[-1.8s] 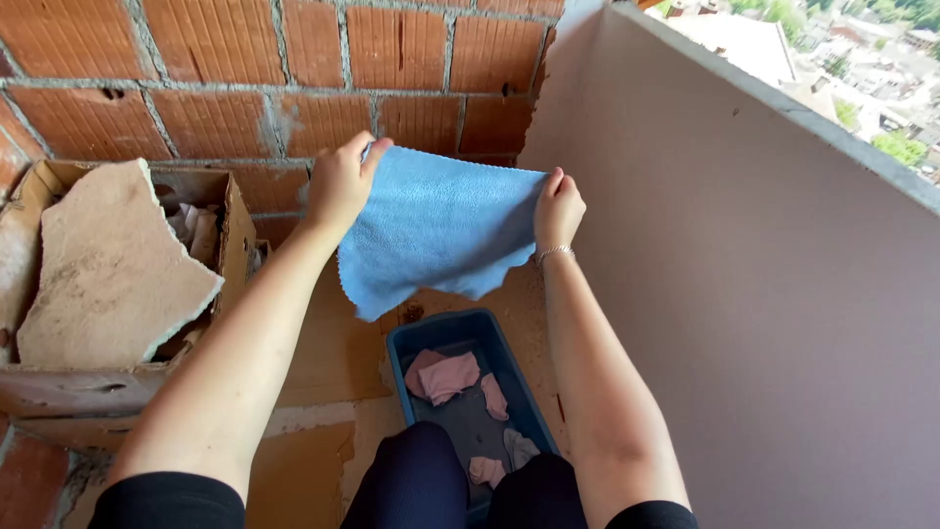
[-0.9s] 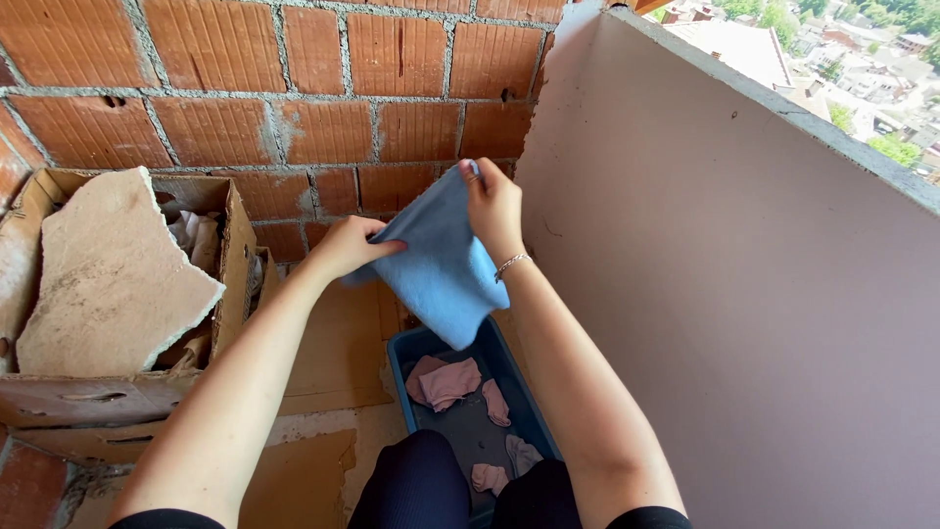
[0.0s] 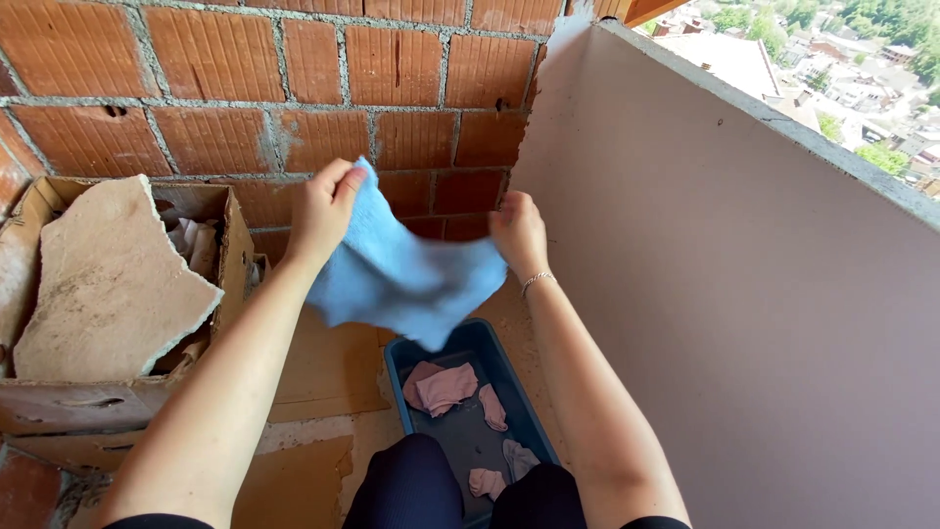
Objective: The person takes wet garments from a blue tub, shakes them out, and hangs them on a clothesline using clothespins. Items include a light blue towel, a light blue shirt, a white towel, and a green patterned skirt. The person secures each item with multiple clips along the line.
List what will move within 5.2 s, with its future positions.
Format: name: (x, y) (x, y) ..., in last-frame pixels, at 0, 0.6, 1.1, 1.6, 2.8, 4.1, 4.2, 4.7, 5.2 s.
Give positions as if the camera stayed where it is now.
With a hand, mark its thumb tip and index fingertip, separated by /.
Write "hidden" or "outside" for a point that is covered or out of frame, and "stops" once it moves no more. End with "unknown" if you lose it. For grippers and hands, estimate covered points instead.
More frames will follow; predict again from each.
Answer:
light blue cloth with zigzag edges: (397, 275) (398, 279) (377, 160) outside hidden outside outside outside outside
left hand: (363, 170)/(361, 185) (403, 211)/(385, 210) (364, 149)/(341, 156) outside unknown
right hand: (492, 215)/(506, 199) (410, 200)/(415, 194) (442, 87)/(445, 85) outside unknown

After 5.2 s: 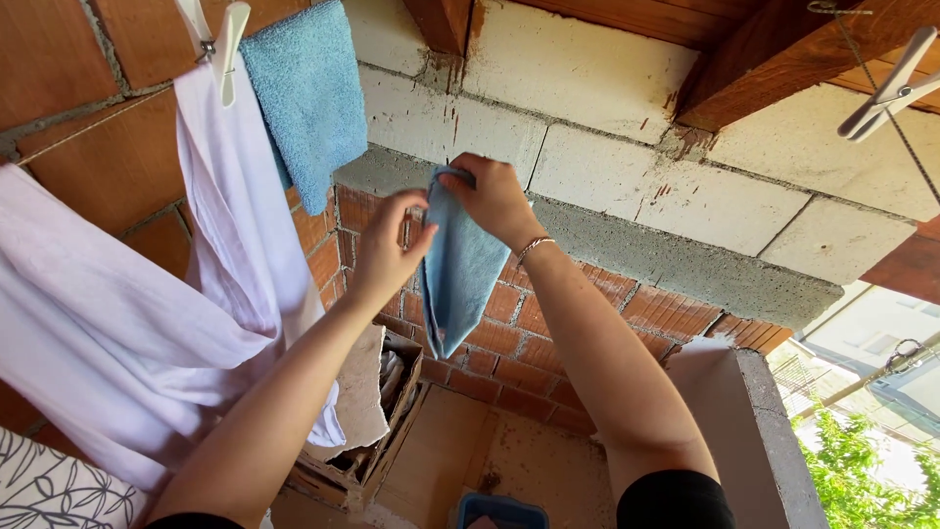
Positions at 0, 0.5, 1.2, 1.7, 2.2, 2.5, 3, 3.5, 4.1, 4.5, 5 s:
light blue cloth with zigzag edges: (460, 264) (484, 222) (494, 243) (434, 261) (451, 272) (452, 217) (438, 94) (387, 31) (397, 46) (396, 53) (383, 36)
left hand: (431, 223)/(426, 201) (450, 265)/(430, 232) (415, 191)/(421, 197) (457, 196)/(460, 190) (425, 215)/(408, 190) (403, 172)/(398, 161) outside outside (358, 8)/(343, 17) (350, 8)/(333, 23) (298, 6)/(329, 4)
right hand: (444, 179)/(449, 173) (489, 136)/(491, 135) (576, 231)/(580, 236) (466, 229)/(478, 194) (458, 184)/(465, 180) (485, 138)/(484, 136) outside outside outside outside outside

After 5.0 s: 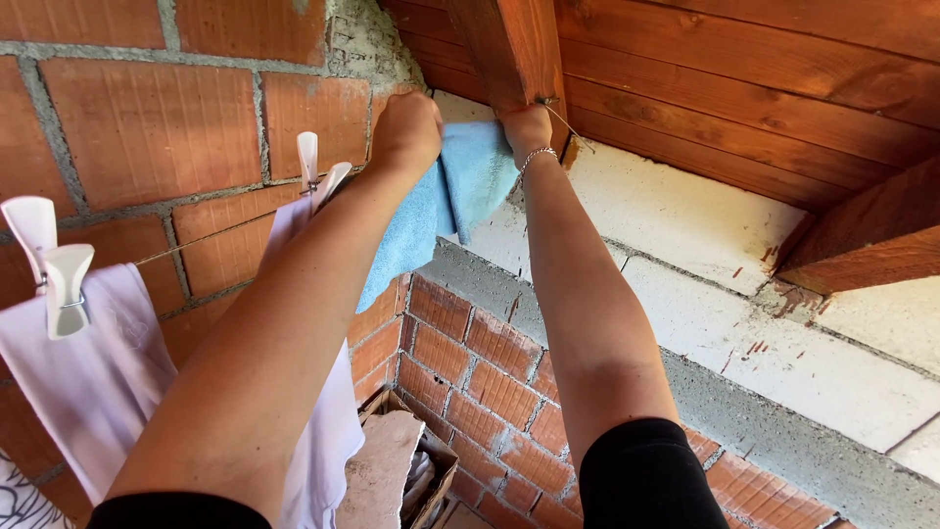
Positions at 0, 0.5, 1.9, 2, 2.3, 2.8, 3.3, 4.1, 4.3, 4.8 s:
light blue cloth with zigzag edges: (477, 172) (478, 178) (468, 179) (472, 182) (474, 216) (391, 214) (391, 214) hidden hidden hidden
left hand: (415, 139)/(440, 140) (457, 141)/(455, 140) (458, 136)/(450, 123) (459, 121)/(454, 116) (486, 146)/(485, 146) (502, 257)/(507, 238) (502, 368)/(523, 340) outside outside outside
right hand: (499, 107)/(512, 115) (506, 112)/(514, 118) (496, 114)/(487, 98) (503, 119)/(494, 101) (527, 157)/(524, 137) (528, 252)/(528, 221) (534, 376)/(541, 331) outside outside outside

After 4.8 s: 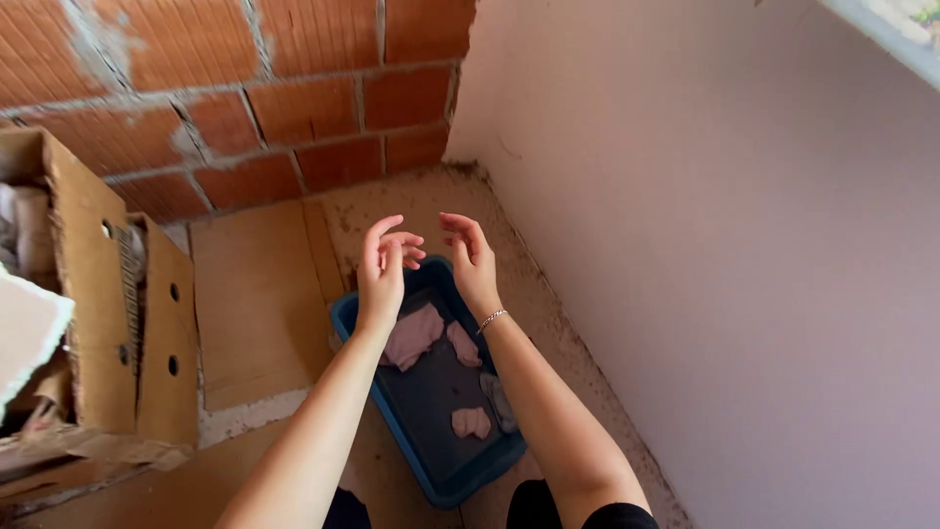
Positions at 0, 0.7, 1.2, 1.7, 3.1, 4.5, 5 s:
periwinkle blue cloth with tag: (498, 400) (498, 400) (493, 385) (448, 340) (472, 329) (378, 304) (354, 377)
left hand: (394, 241)/(400, 216) (435, 352)/(444, 337) (427, 361)/(434, 342) (464, 389)/(468, 344) (447, 316)/(447, 312) (183, 189)/(193, 192) (97, 158)/(135, 183)
right hand: (459, 234)/(445, 215) (510, 371)/(509, 365) (512, 414)/(513, 409) (472, 350)/(477, 356) (469, 292)/(467, 298) (545, 188)/(530, 192) (557, 163)/(543, 174)

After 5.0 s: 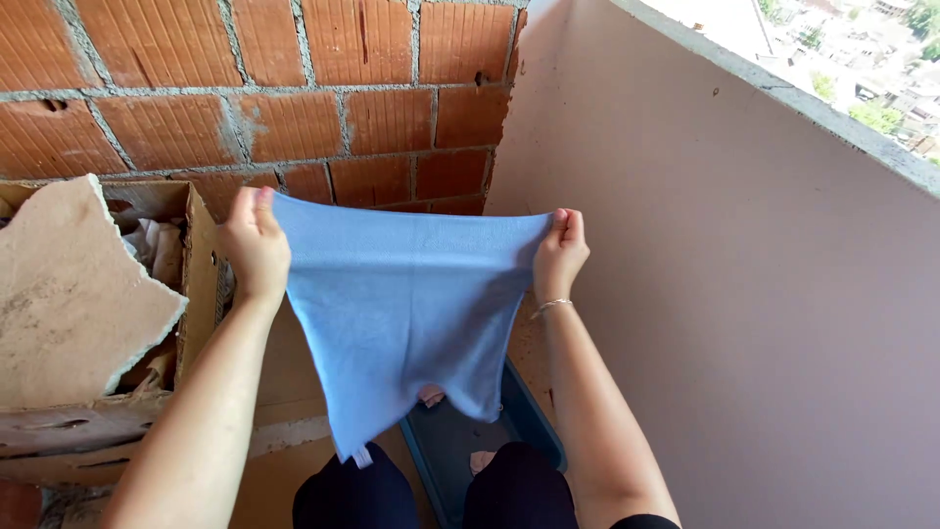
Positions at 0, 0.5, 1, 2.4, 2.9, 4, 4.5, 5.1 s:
periwinkle blue cloth with tag: (404, 309) (396, 284) (381, 332) (413, 249) (436, 252) (406, 300) (460, 220) (390, 212)
left hand: (257, 190)/(273, 208) (397, 194)/(395, 196) (389, 225)/(383, 241) (255, 163)/(274, 175) (277, 160)/(283, 177) (442, 232)/(425, 219) (324, 182)/(330, 182) (199, 74)/(218, 86)
right hand: (565, 212)/(555, 221) (437, 215)/(444, 184) (396, 220)/(403, 225) (570, 176)/(558, 190) (611, 197)/(598, 209) (448, 182)/(450, 194) (580, 111)/(565, 128) (591, 113)/(579, 145)

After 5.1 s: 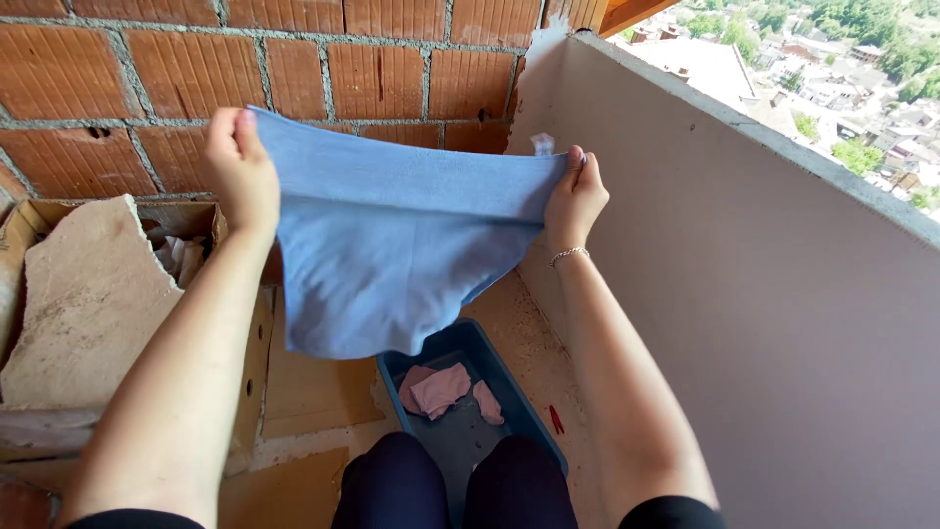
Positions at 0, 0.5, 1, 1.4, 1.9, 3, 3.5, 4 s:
periwinkle blue cloth with tag: (399, 232) (402, 287) (403, 278) (428, 255) (428, 262) (349, 117) outside outside
left hand: (237, 111)/(252, 122) (401, 154)/(405, 160) (401, 222)/(383, 236) (346, 208)/(327, 230) (292, 195)/(298, 186) (332, 53)/(313, 70) outside outside
right hand: (579, 147)/(569, 175) (455, 172)/(462, 152) (443, 153)/(438, 163) (549, 139)/(545, 162) (574, 182)/(570, 200) (409, 24)/(384, 8) outside outside

